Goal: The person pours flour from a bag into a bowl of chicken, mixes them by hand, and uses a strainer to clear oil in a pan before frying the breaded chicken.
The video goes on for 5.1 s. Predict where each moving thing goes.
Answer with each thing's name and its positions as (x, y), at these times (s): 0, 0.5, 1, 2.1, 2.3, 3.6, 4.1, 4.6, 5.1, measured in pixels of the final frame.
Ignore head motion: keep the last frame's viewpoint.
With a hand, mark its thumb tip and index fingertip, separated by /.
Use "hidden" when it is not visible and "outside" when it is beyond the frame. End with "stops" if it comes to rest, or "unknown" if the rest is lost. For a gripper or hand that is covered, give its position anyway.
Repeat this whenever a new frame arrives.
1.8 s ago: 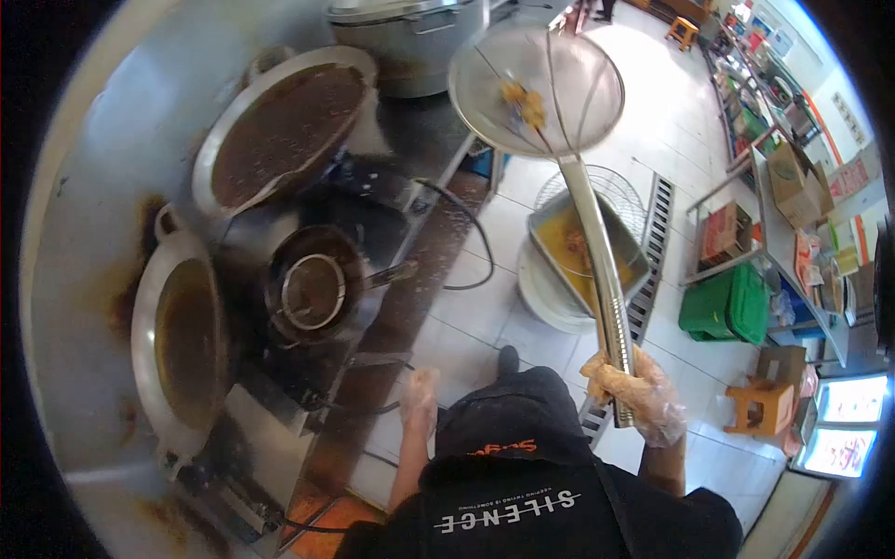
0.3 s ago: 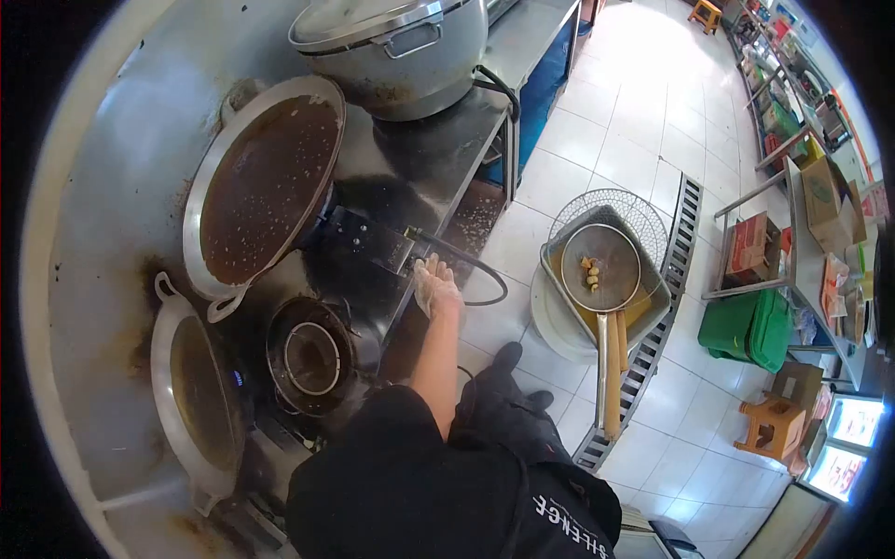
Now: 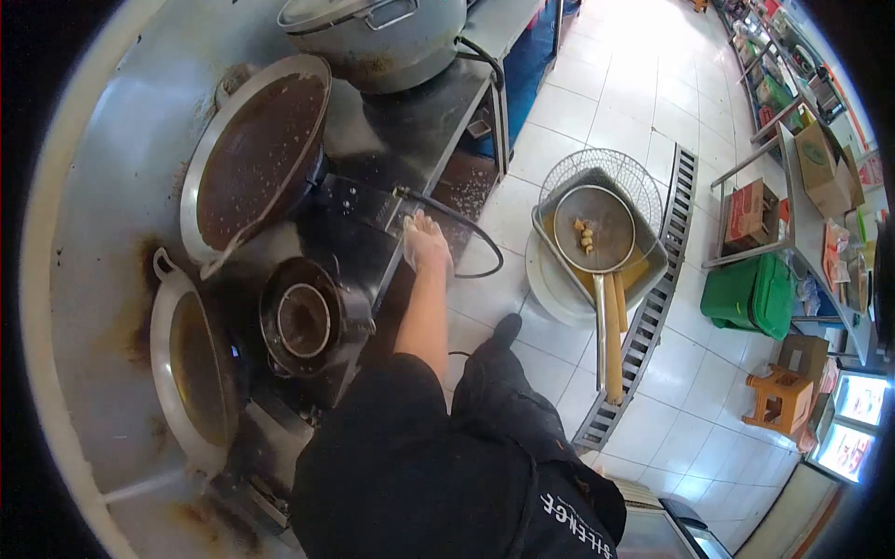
left hand: (405, 223)/(413, 215) (404, 221)/(411, 208) (405, 222)/(410, 208) (413, 235)/(427, 227) (458, 293)/(457, 286) (324, 433)/(334, 435) (351, 423)/(356, 427) (685, 355)/(674, 348) (805, 374)/(796, 373)
right hand: (606, 471)/(600, 478) (614, 530)/(608, 536) (610, 525)/(605, 533) (600, 500)/(595, 506) (599, 495)/(595, 501) (623, 497)/(621, 495) (650, 467)/(647, 466) (705, 435)/(705, 427) (793, 423)/(796, 414)

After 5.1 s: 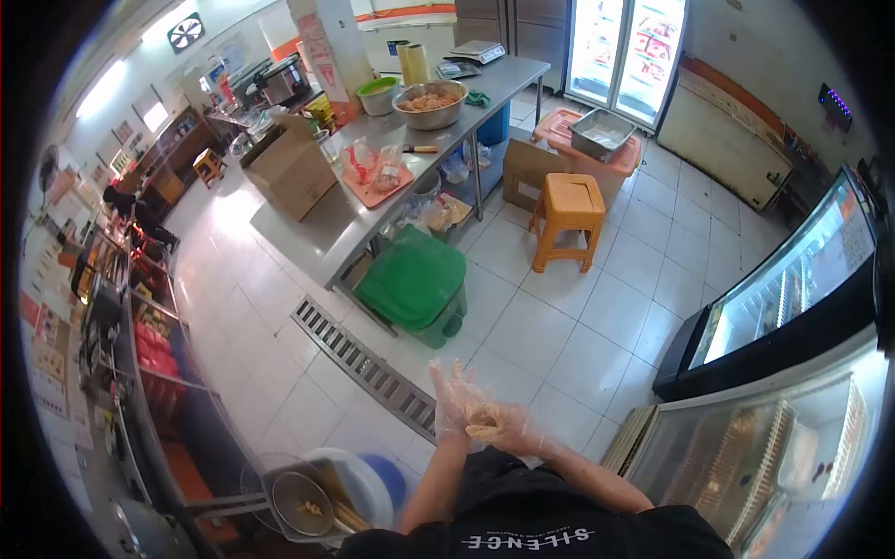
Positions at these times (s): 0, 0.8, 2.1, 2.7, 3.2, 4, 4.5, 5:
clear plastic bag of flour: (454, 210) (454, 210) (454, 183) (392, 118) (391, 117) (386, 105) stops
cleaver with wooden handle: (411, 150) (411, 150) (411, 150) (388, 148) (393, 114) stops
left hand: (425, 371)/(444, 355) (479, 213)/(479, 220) (449, 185)/(449, 191) (398, 124)/(395, 126) (382, 123)/(380, 124) (381, 107)/(379, 108) (387, 105)/(386, 105) (389, 109)/(388, 108)
right hand: (476, 428)/(470, 411) (580, 224)/(579, 233) (556, 195)/(556, 200) (395, 139)/(397, 138) (405, 101)/(404, 104) (397, 105)/(399, 111) (400, 109)/(398, 112) (399, 117)/(401, 119)

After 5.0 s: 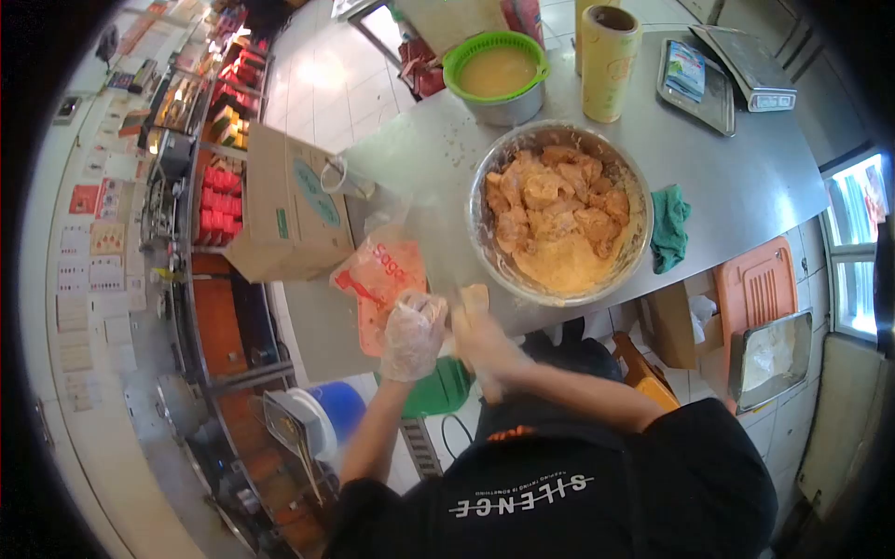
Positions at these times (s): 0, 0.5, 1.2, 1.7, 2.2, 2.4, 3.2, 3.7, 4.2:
clear plastic bag of flour: (442, 327) (457, 317) (432, 312) (404, 301) (531, 176) (584, 137) (604, 149) (605, 149) (624, 160)
cleaver with wooden handle: (463, 302) (469, 298) (488, 296) (484, 294) stops
left hand: (441, 313)/(441, 308) (452, 322)/(448, 309) (425, 324)/(421, 305) (361, 323)/(367, 306) (456, 170)/(483, 148) (495, 149)/(497, 131) (519, 174)/(519, 173) (510, 176)/(511, 176) (527, 177)/(524, 176)
right hand: (455, 341)/(463, 337) (447, 322)/(451, 337) (487, 306)/(486, 290) (458, 309)/(461, 314) (581, 180)/(530, 177) (639, 166)/(616, 142) (619, 174)/(642, 120) (606, 171)/(633, 124) (617, 178)/(648, 135)

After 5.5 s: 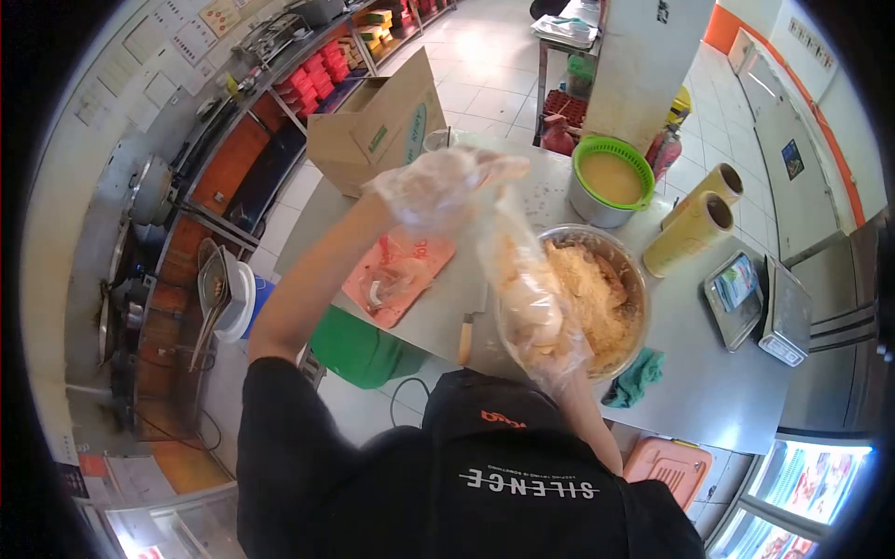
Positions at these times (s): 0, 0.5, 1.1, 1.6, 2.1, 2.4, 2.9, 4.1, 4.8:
clear plastic bag of flour: (529, 296) (430, 277) stops
pile of raw chicken pieces: (590, 296) (590, 296) (574, 287) (576, 281) (588, 282) (592, 268) (581, 281) (585, 274) (586, 283)
left hand: (488, 205)/(518, 177) (413, 272)/(419, 259) unknown
right hand: (560, 296)/(529, 292) (515, 297)/(504, 303) (560, 293)/(578, 261) (577, 300)/(593, 279) (599, 299)/(618, 280) (594, 315)/(606, 293) (599, 280)/(597, 288) (601, 303)/(612, 282) (591, 299)/(588, 292)

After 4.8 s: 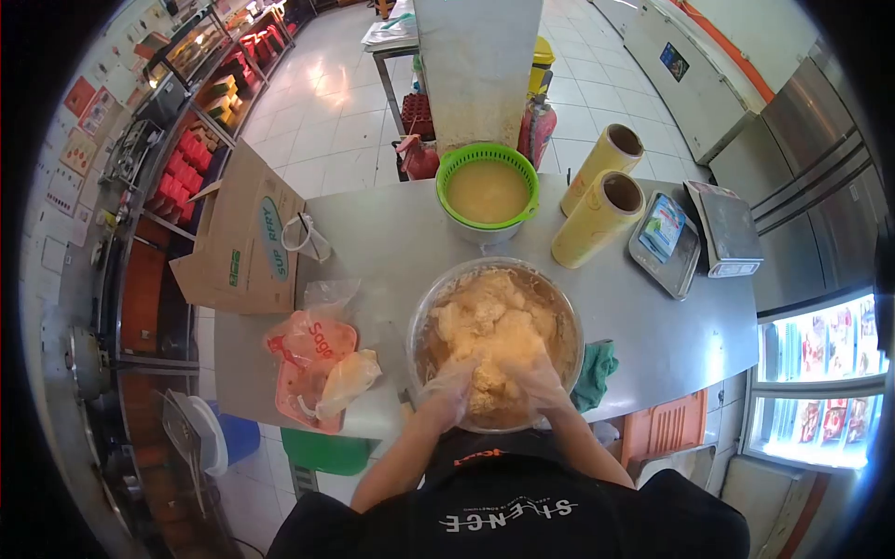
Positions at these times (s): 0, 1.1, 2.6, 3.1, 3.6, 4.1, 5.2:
left hand: (473, 350)/(476, 353) (459, 360)/(448, 343) (474, 274)/(455, 293) (462, 334)/(453, 342) (481, 335)/(463, 340) (472, 336)/(480, 347) (481, 308)/(468, 317)
right hand: (506, 356)/(503, 340) (519, 365)/(518, 334) (508, 295)/(520, 290) (500, 327)/(499, 314) (516, 337)/(509, 340) (517, 341)/(511, 334) (498, 343)/(487, 313)

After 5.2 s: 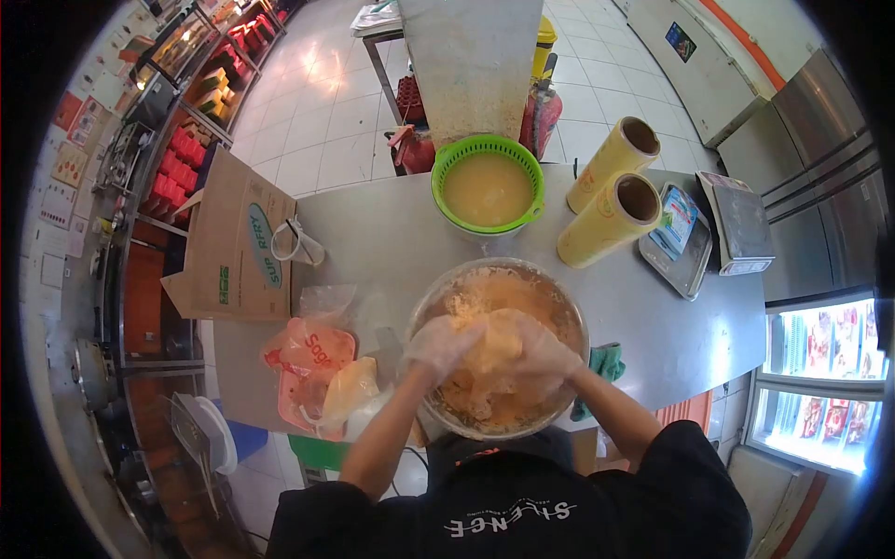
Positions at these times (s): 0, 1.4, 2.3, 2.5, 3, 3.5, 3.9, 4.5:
left hand: (482, 323)/(468, 328) (475, 344)/(465, 341) (462, 329)/(463, 327) (456, 369)/(439, 363) (479, 334)/(464, 342) (464, 354)/(461, 344) (472, 322)/(444, 320) (469, 348)/(454, 328)
right hand: (499, 361)/(488, 327) (514, 346)/(520, 328) (489, 355)/(485, 325) (516, 383)/(507, 359) (523, 338)/(528, 333) (510, 363)/(509, 350) (520, 325)/(529, 309) (508, 358)/(507, 318)

